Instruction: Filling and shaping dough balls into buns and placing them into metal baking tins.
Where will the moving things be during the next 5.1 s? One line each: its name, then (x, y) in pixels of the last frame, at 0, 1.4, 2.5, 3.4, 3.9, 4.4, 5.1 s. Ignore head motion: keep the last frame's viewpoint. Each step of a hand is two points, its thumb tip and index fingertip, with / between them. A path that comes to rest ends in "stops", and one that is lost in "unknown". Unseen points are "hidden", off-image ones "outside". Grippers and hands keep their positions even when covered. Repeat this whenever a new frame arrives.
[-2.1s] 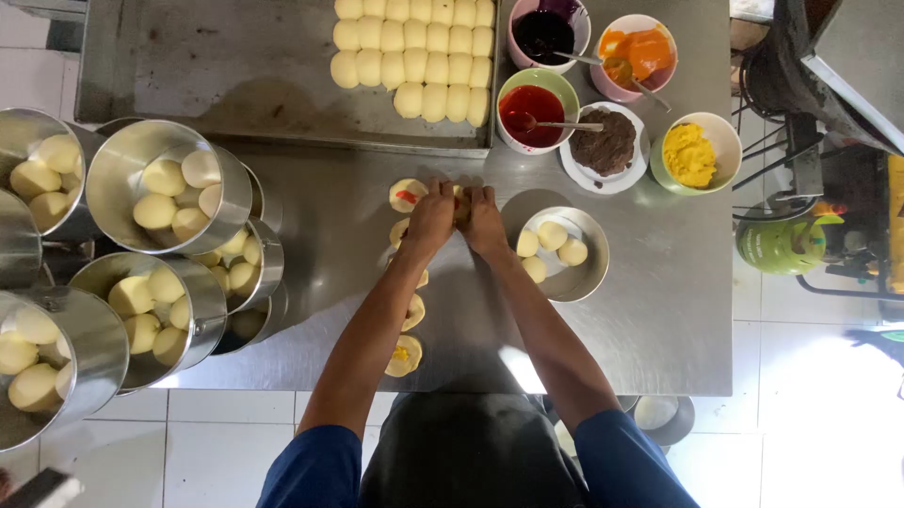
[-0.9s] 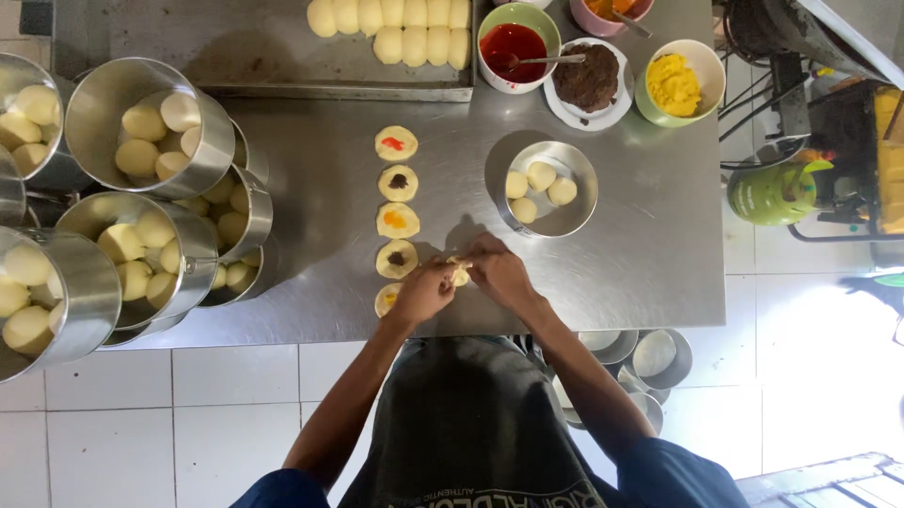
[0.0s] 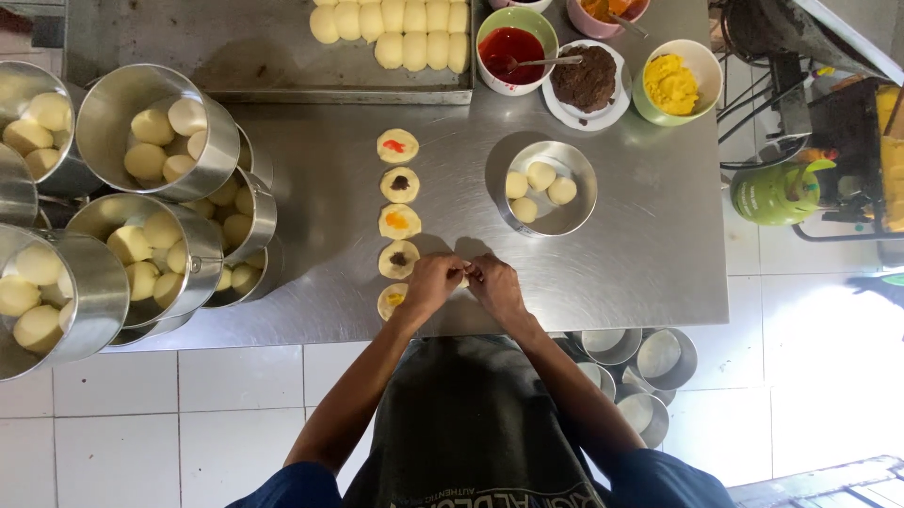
filled dough ball: (465, 277) (433, 235) (539, 215) (550, 213) (529, 203) (492, 180) (529, 189)
round metal baking tin: (551, 189) (551, 189) (551, 189) (549, 190) (524, 176) (482, 153) (530, 160)
left hand: (464, 271)/(464, 264) (362, 195)/(450, 165) (541, 230)/(513, 206) (504, 211)/(497, 183) (492, 211)/(488, 208) (452, 195)/(443, 187) (479, 260)/(464, 235)
right hand: (471, 271)/(474, 269) (442, 257)/(452, 220) (541, 234)/(547, 215) (575, 206)/(573, 206) (564, 192)/(555, 202) (525, 173)/(517, 179) (724, 285)/(724, 280)

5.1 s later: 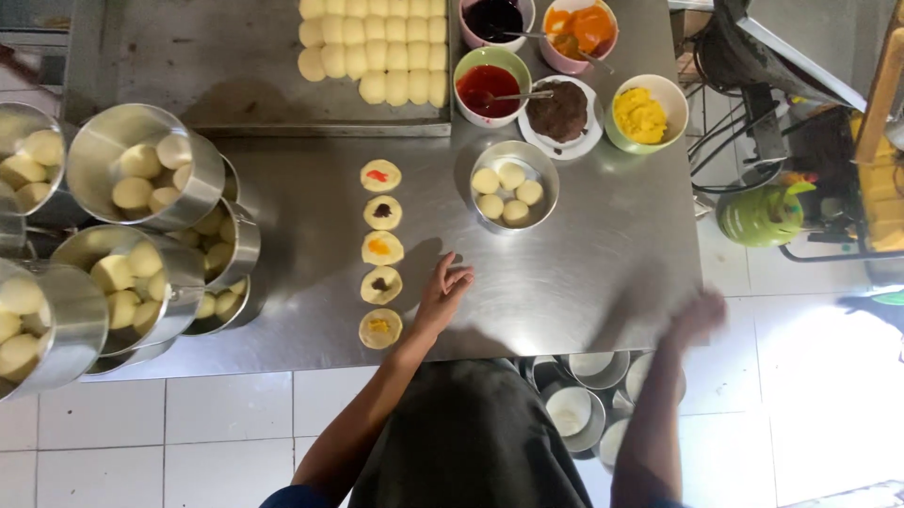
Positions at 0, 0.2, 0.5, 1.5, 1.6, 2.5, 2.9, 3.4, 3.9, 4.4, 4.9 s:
round metal baking tin: (595, 363) (595, 363) (595, 363) (607, 365) (607, 365) (557, 297) (532, 277) stops
dough piece with yellow filling: (380, 329) (380, 329) (380, 329) (380, 329) (380, 329) (380, 329) (380, 329) (375, 319) (393, 314) (416, 299) (418, 300)
left hand: (467, 278)/(453, 253) (471, 286)/(460, 263) (471, 294)/(464, 270) (465, 304)/(461, 282) (468, 302)/(465, 279) (397, 285)/(396, 266) (354, 311)/(348, 301) (373, 338)/(358, 304) (400, 326)/(383, 300) (413, 319)/(401, 281) (422, 313)/(411, 291)
right hand: (710, 296)/(709, 291) (679, 372)/(674, 382) (563, 366)/(585, 358) (572, 345)/(583, 347) (576, 352)/(581, 355) (537, 342)/(537, 340) (500, 320)/(509, 302) (396, 329)/(383, 301) (411, 316)/(397, 298) (433, 310)/(426, 280) (434, 309)/(423, 286)

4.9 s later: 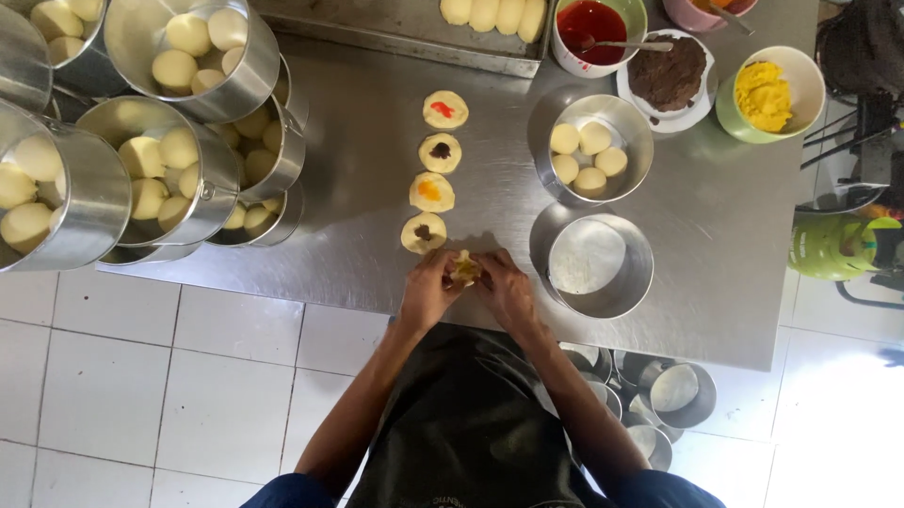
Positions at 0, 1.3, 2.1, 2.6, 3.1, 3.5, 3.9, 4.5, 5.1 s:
dough piece with yellow filling: (463, 268) (478, 282) (484, 269) (458, 250) (464, 246) (488, 261) (595, 249) (590, 238) (588, 242)
left hand: (464, 282)/(458, 257) (475, 285)/(476, 274) (446, 254)/(453, 245) (400, 224)/(474, 201) (396, 190)/(494, 173) (427, 204)/(512, 182) (398, 208)/(472, 184) (375, 226)/(432, 197) (413, 257)/(414, 217)
right hand: (478, 281)/(472, 254) (487, 283)/(487, 277) (491, 272)/(497, 267) (462, 285)/(461, 269) (478, 279)/(497, 244) (480, 276)/(489, 234) (584, 255)/(603, 228) (580, 249)/(595, 226) (447, 266)/(456, 226)

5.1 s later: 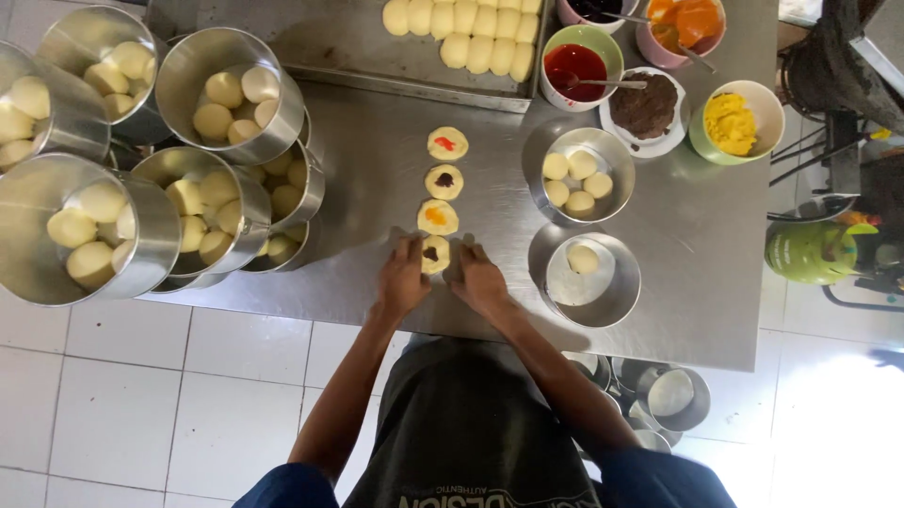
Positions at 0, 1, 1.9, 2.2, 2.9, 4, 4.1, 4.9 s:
dough piece with chocolate filling: (434, 254) (456, 262) (464, 267) (461, 270) (469, 271) (450, 248) (451, 248) (610, 267)
left hand: (421, 274)/(421, 237) (454, 287)/(439, 243) (462, 269)/(459, 265) (459, 285)/(463, 264) (466, 275)/(464, 272) (395, 218)/(477, 196) (394, 213)/(479, 191) (563, 244)/(572, 218)
right hand: (453, 282)/(460, 245) (479, 266)/(478, 240) (472, 267)/(472, 260) (469, 287)/(468, 259) (476, 268)/(478, 263) (443, 291)/(446, 263) (446, 293)/(449, 264) (599, 276)/(614, 250)

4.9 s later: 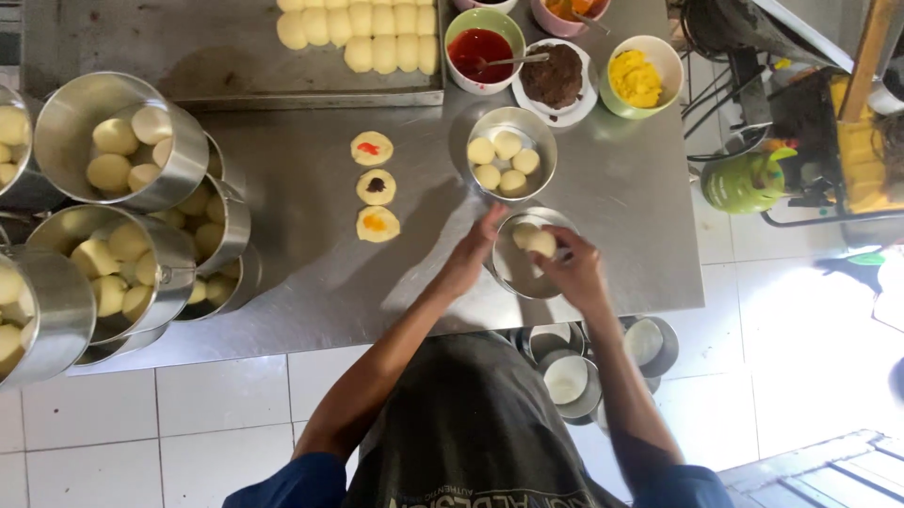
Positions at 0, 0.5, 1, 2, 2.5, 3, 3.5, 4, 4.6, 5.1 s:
dough piece with orange filling: (377, 224) (377, 224) (377, 224) (373, 227) (412, 252) (413, 252) (406, 250) (417, 273) (421, 279) (426, 286)
left hand: (491, 232)/(497, 203) (538, 281)/(526, 250) (529, 281)/(523, 265) (347, 221)/(351, 216) (391, 267)/(394, 259) (391, 273)/(396, 228) (402, 268)/(398, 236) (410, 276)/(406, 266) (413, 294)/(413, 282) (421, 286)/(420, 275)
right hand: (534, 255)/(544, 227) (561, 253)/(558, 239) (540, 261)/(552, 232) (380, 220)/(377, 209) (405, 231)/(398, 227) (414, 272)/(424, 238) (415, 258)/(412, 234) (416, 267)/(415, 262) (422, 297)/(416, 266) (429, 280)/(425, 272)

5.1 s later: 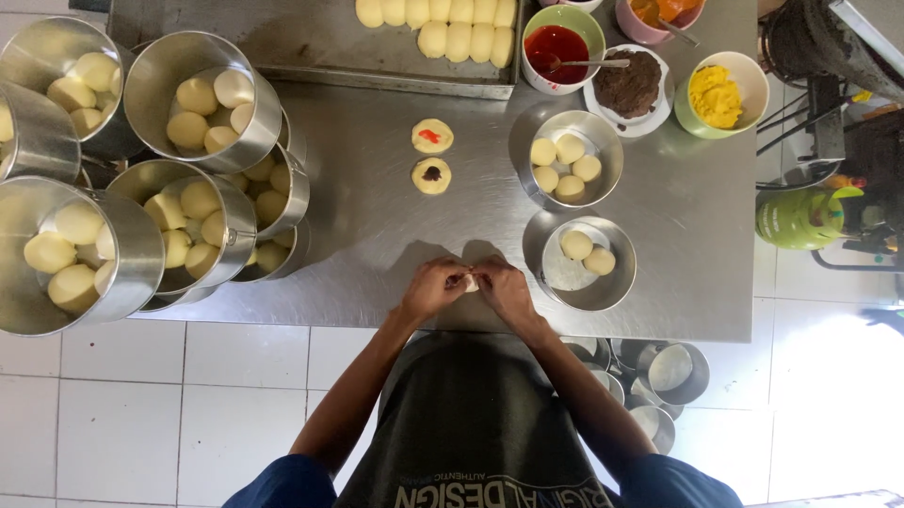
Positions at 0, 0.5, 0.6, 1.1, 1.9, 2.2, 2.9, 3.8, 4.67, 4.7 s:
dough piece with orange filling: (469, 281) (469, 282) (465, 281) (472, 252) (422, 211) (437, 214) (476, 223) (551, 253) stops
left hand: (467, 281)/(468, 269) (469, 276)/(464, 267) (464, 273)/(461, 259) (415, 233)/(438, 224) (353, 173)/(441, 130) (367, 171)/(455, 131) (406, 188)/(465, 151) (456, 234)/(477, 208) (538, 278)/(537, 260) (527, 270)/(526, 253)
right hand: (478, 275)/(474, 268) (476, 277)/(472, 272) (472, 278)/(473, 272) (475, 250)/(483, 247) (434, 262)/(437, 249) (465, 216)/(461, 189) (479, 229)/(476, 207) (544, 259)/(549, 240) (571, 254)/(574, 241) (563, 251)/(565, 238)

